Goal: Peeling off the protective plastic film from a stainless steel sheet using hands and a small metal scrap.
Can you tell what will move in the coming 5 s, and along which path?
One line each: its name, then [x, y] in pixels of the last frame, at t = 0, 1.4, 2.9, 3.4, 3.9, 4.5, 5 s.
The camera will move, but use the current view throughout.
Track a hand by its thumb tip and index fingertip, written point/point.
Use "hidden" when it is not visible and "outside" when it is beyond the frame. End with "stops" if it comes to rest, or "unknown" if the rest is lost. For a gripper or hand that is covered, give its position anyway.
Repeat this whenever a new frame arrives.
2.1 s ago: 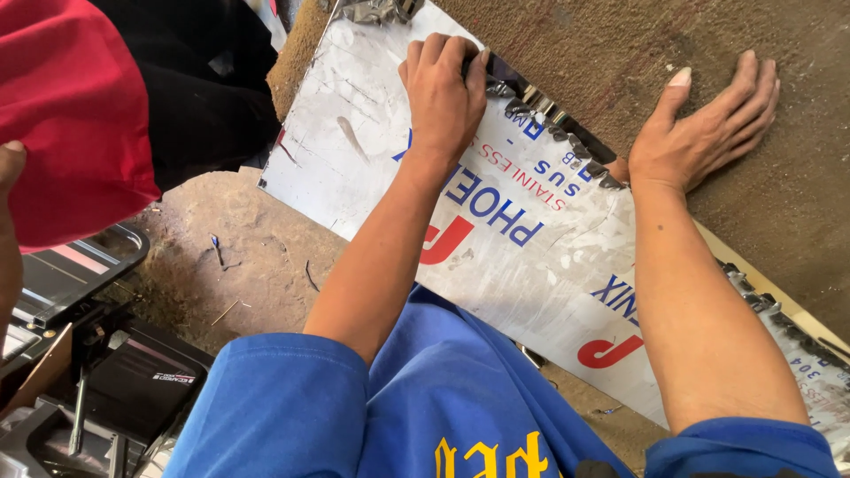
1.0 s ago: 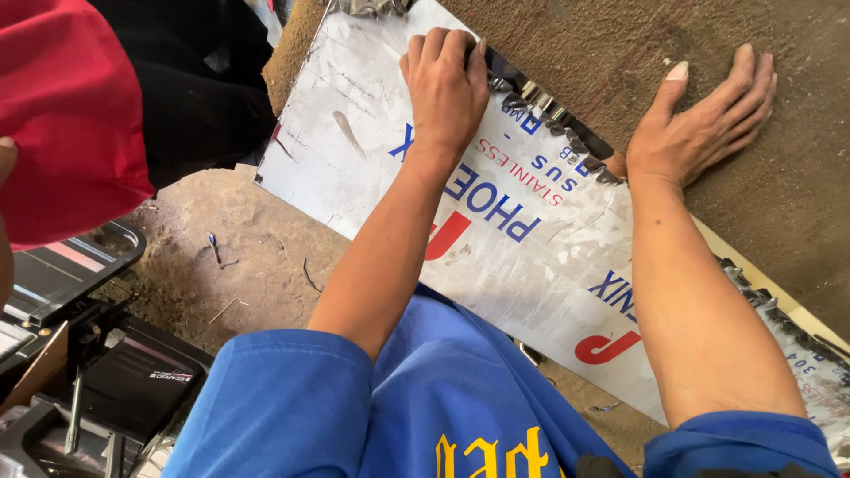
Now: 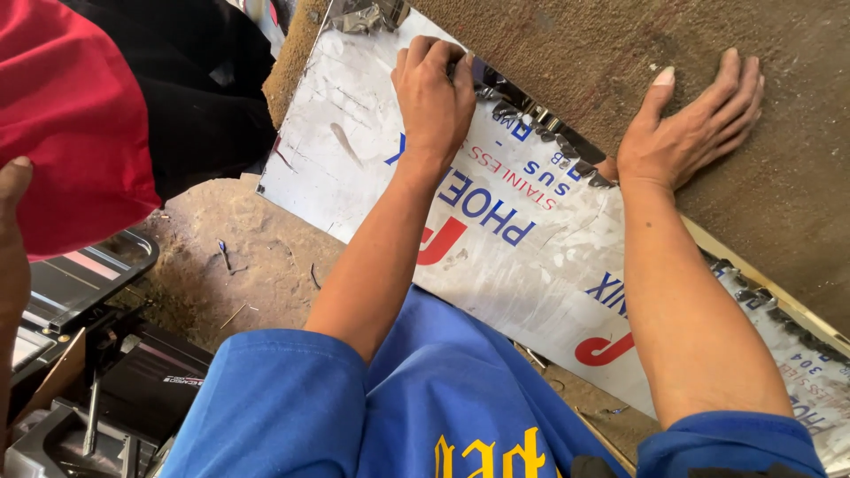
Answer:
small metal scrap: [469, 54] [464, 50] hidden [466, 55] hidden hidden [454, 67]

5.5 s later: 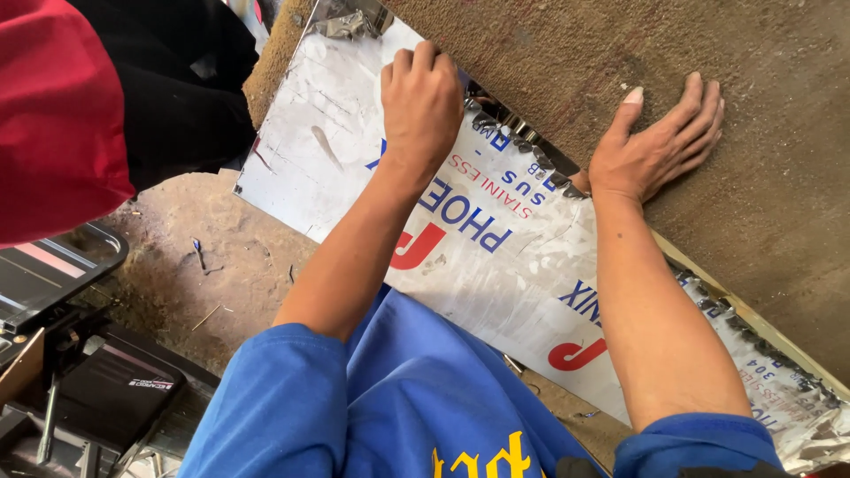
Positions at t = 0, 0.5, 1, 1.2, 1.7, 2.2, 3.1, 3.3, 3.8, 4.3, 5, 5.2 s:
small metal scrap: hidden hidden hidden hidden [465, 71] hidden hidden [442, 60] [438, 61] [434, 62] [429, 55] [427, 53]
left hand: [441, 72]/[443, 71] [439, 68]/[448, 60] [404, 102]/[390, 70] [404, 108]/[394, 68] [385, 122]/[398, 74] [384, 123]/[395, 73] [389, 124]/[399, 72] [388, 121]/[397, 72] stops
right hand: [640, 95]/[694, 76] [641, 94]/[692, 76] [643, 95]/[693, 78] [646, 95]/[694, 78] [470, 73]/[473, 69] [448, 67]/[455, 64] [445, 74]/[454, 79] [435, 63]/[453, 70] [449, 59]/[453, 60] [426, 66]/[448, 63] [425, 58]/[433, 61] [419, 52]/[433, 48]

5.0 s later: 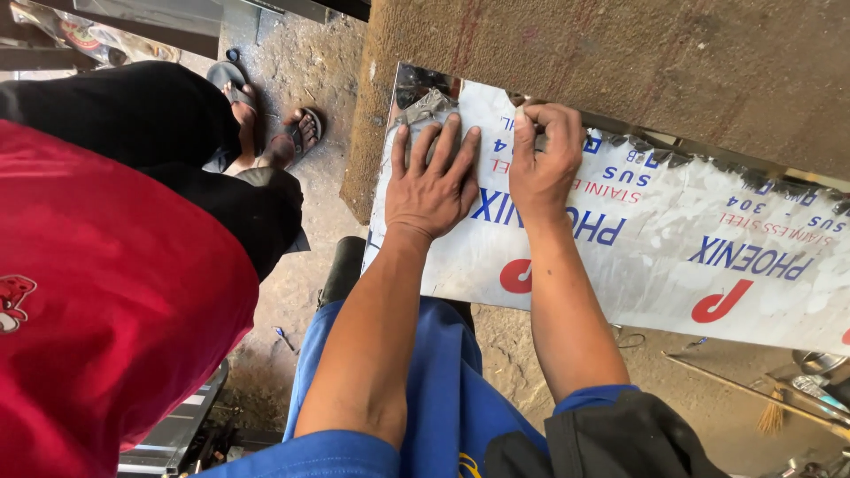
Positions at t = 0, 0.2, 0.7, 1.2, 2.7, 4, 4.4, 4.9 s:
small metal scrap: [519, 106] [517, 106] [510, 104] hidden hidden hidden hidden [456, 82]
right hand: [518, 111]/[523, 110] [504, 107]/[517, 97] [514, 111]/[520, 103] [489, 107]/[492, 95] [671, 43]/[704, 17] [735, 32]/outside stops

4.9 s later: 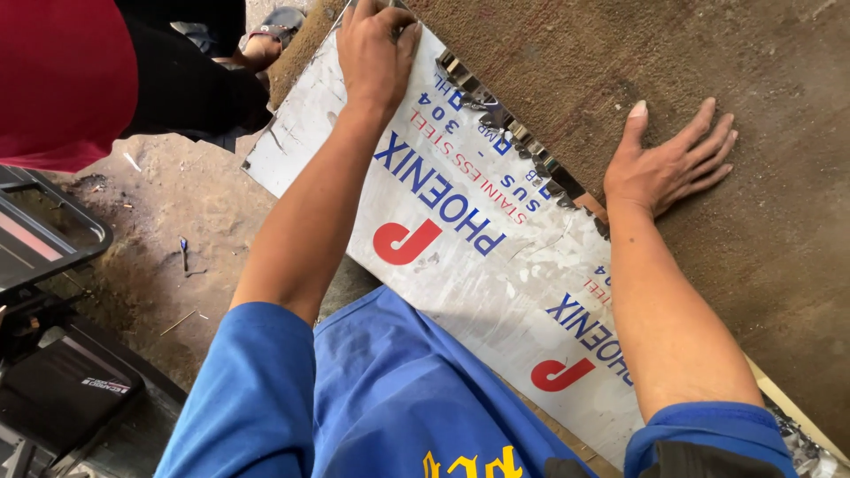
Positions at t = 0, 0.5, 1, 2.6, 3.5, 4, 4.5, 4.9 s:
left hand: [417, 24]/[412, 18] [398, 30]/[407, 24] [374, 42]/outside [407, 21]/[424, 24] [421, 26]/[414, 19] [417, 33]/[408, 23] [421, 32]/[416, 30] [425, 48]/[417, 31]

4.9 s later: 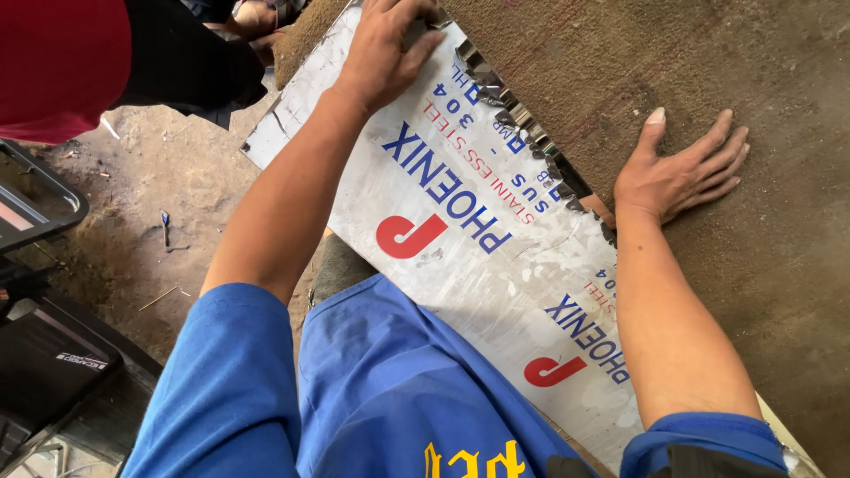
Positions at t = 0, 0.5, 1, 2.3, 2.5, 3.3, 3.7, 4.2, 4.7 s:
small metal scrap: hidden hidden hidden [445, 45] [457, 30] [458, 28] hidden hidden hidden
left hand: [443, 34]/[437, 14] [449, 14]/[442, 4] [440, 21]/[432, 21] [446, 48]/[439, 47] [457, 31]/[454, 27] [457, 28]/[457, 30] [450, 41]/[456, 41] [475, 49]/[470, 27] [446, 31]/[446, 33]

